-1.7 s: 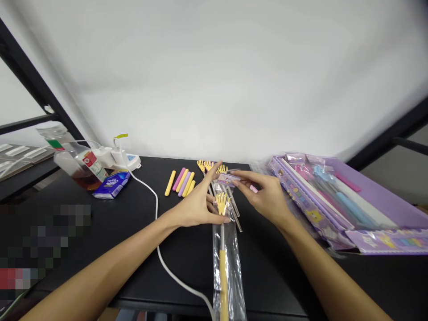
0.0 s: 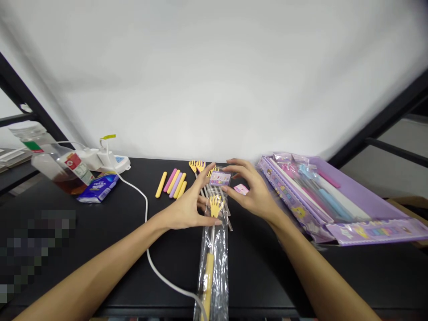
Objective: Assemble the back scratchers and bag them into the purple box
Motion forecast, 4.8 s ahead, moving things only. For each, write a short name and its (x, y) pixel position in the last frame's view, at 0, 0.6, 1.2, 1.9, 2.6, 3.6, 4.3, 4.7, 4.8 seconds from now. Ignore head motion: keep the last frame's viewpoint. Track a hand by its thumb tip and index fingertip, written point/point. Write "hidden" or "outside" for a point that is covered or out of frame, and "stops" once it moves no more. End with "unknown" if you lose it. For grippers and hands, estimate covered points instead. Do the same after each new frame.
bagged yellow back scratcher: (212, 250) (212, 251) (216, 247) (296, 187) (327, 190) (315, 189) stops
pink label card: (220, 179) (219, 185) (218, 181) (275, 124) hidden hidden hidden hidden hidden
yellow handle grip: (182, 190) (182, 190) (182, 190) (182, 190) (182, 190) (180, 199) (200, 199) stops
telescopic metal rod with yellow claw: (221, 188) (221, 188) (221, 188) (221, 188) (221, 188) (221, 188) (225, 189) (226, 182) (229, 179)
left hand: (224, 226)/(210, 161) (223, 225)/(212, 162) (223, 219)/(205, 158) (277, 148)/(246, 127) (313, 192)/(307, 187) (186, 178)/(181, 174) (190, 188)/(188, 177) (198, 189)/(194, 191) (197, 191)/(194, 194)
right hand: (225, 187)/(222, 174) (224, 188)/(220, 181) (223, 184)/(239, 183) (286, 186)/(291, 181) (317, 187)/(312, 184) (226, 196)/(223, 188) (220, 196)/(222, 199) (217, 181)/(218, 188) (220, 176)/(220, 182)

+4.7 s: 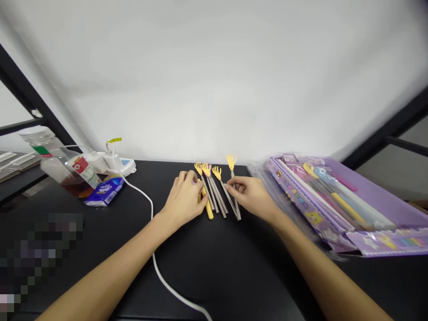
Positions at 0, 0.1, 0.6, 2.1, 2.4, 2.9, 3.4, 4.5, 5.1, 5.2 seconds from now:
yellow handle grip: (207, 204) (205, 204) (208, 204) (213, 185) (211, 187) (211, 186) (200, 191) (202, 199) (199, 187) (197, 185)
telescopic metal rod with yellow claw: (234, 185) (238, 182) (236, 181) (268, 176) (258, 180) (255, 175) (249, 177) (239, 184) (235, 179) (234, 177)
left hand: (205, 193)/(201, 194) (204, 195)/(201, 197) (206, 195)/(201, 200) (214, 187)/(217, 181) (215, 189)/(218, 183) (217, 182)/(215, 180) (179, 152)/(201, 167) (180, 159)/(201, 173) (214, 186)/(215, 184) (210, 184)/(212, 183)
right hand: (225, 185)/(226, 191) (228, 179)/(228, 185) (229, 178)/(227, 182) (271, 157)/(266, 175) (257, 161)/(255, 180) (269, 153)/(274, 160) (263, 155)/(269, 165) (238, 169)/(244, 178) (229, 179)/(241, 167) (231, 176)/(244, 163)

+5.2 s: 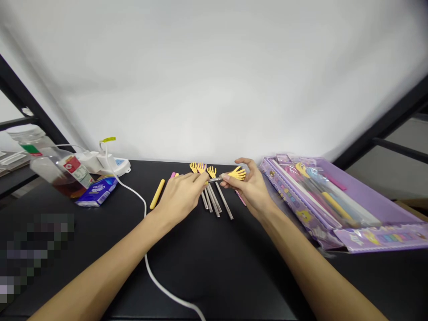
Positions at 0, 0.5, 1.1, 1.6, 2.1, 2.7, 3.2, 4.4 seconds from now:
yellow handle grip: (191, 185) (188, 184) (144, 187) (123, 169) (104, 178) (82, 197) (105, 185) hidden
telescopic metal rod with yellow claw: (227, 177) (233, 171) (230, 170) (237, 168) (223, 172) (215, 179) (225, 175) (249, 170)
left hand: (204, 184)/(205, 182) (206, 184)/(205, 180) (189, 175)/(191, 173) (180, 170)/(185, 172) (191, 174)/(197, 172) (203, 179)/(212, 174) (202, 177)/(209, 172) (210, 180)/(204, 180)
right hand: (223, 175)/(237, 163) (237, 165)/(241, 166) (267, 153)/(268, 161) (321, 156)/(313, 165) (315, 162)/(302, 165) (310, 154)/(293, 167) (330, 157)/(314, 162) (283, 155)/(265, 164)

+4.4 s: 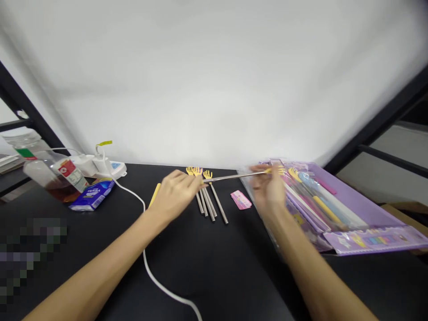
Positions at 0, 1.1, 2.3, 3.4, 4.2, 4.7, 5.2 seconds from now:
yellow handle grip: hidden (126, 180) (155, 175) hidden (170, 188) (152, 168) (134, 148)
telescopic metal rod with yellow claw: (242, 175) (221, 175) (225, 171) (244, 167) (216, 191) (236, 168) (223, 188)
left hand: (205, 184)/(199, 184) (190, 175)/(196, 175) (192, 175)/(190, 175) (161, 162)/(163, 162) (205, 189)/(207, 186) (168, 163)/(171, 164) (160, 157)/(166, 158)
right hand: (275, 161)/(257, 170) (299, 162)/(287, 166) (269, 167)/(273, 169) (344, 162)/(366, 169) (220, 185)/(222, 184) (313, 164)/(328, 171) (277, 157)/(276, 163)

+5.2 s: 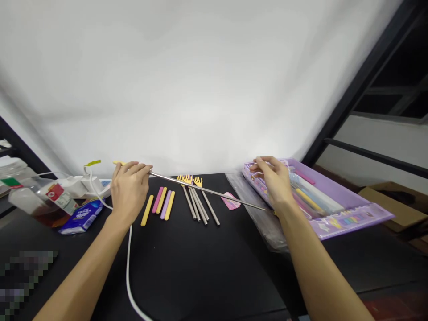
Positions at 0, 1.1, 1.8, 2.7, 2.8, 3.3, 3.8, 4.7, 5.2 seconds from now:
yellow handle grip: (122, 164) (169, 199) (162, 212) (188, 217) (190, 218) (201, 205) (213, 201) (235, 195) (224, 196)
telescopic metal rod with yellow claw: (211, 192) (216, 199) (207, 194) (189, 174) (189, 174) (186, 168) (187, 189) (207, 195) (197, 191)
clear plastic sleeve bag: hidden hidden (257, 206) (188, 177) (187, 177) (181, 175) (157, 182) (173, 185) (170, 187)
left hand: (148, 170)/(155, 170) (199, 198)/(197, 202) (196, 201)/(188, 205) (195, 182)/(204, 185) (195, 182)/(204, 185) (179, 176)/(189, 180) (175, 180)/(165, 166) (174, 178)/(163, 168) (185, 185)/(173, 169)
right hand: (254, 158)/(255, 162) (231, 165)/(218, 173) (255, 192)/(251, 179) (195, 205)/(194, 206) (193, 210)/(195, 209) (196, 198)/(197, 203) (206, 201)/(205, 198) (225, 198)/(225, 197) (214, 198)/(219, 198)

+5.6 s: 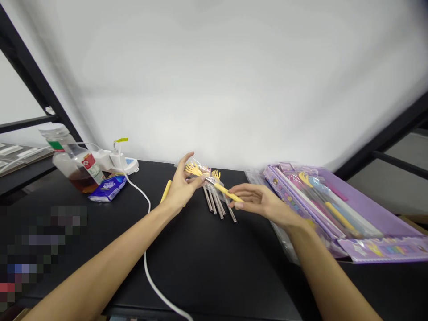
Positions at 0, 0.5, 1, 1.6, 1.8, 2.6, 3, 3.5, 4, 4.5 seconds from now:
yellow handle grip: (229, 193) (219, 196) (215, 185) (220, 187) (219, 188) (218, 248) (220, 263) (220, 268) stops
telescopic metal rod with yellow claw: (200, 175) (193, 171) (193, 159) (201, 158) (202, 158) (213, 202) (216, 207) (217, 211) stops
clear plastic sleeve bag: (199, 175) (205, 178) (204, 173) (207, 173) (207, 173) (221, 236) (223, 246) stops
left hand: (210, 176)/(195, 154) (209, 174)/(203, 162) (225, 190)/(223, 176) (226, 193)/(221, 190) (227, 195)/(226, 182) (216, 189)/(210, 169) (220, 199)/(217, 167) (222, 202)/(221, 170) stops
right hand: (234, 205)/(230, 195) (226, 213)/(241, 198) (226, 205)/(236, 195) (228, 200)/(231, 194) (226, 202)/(230, 196) (250, 186)/(254, 192) (249, 200)/(250, 194) (246, 199)/(248, 194) stops

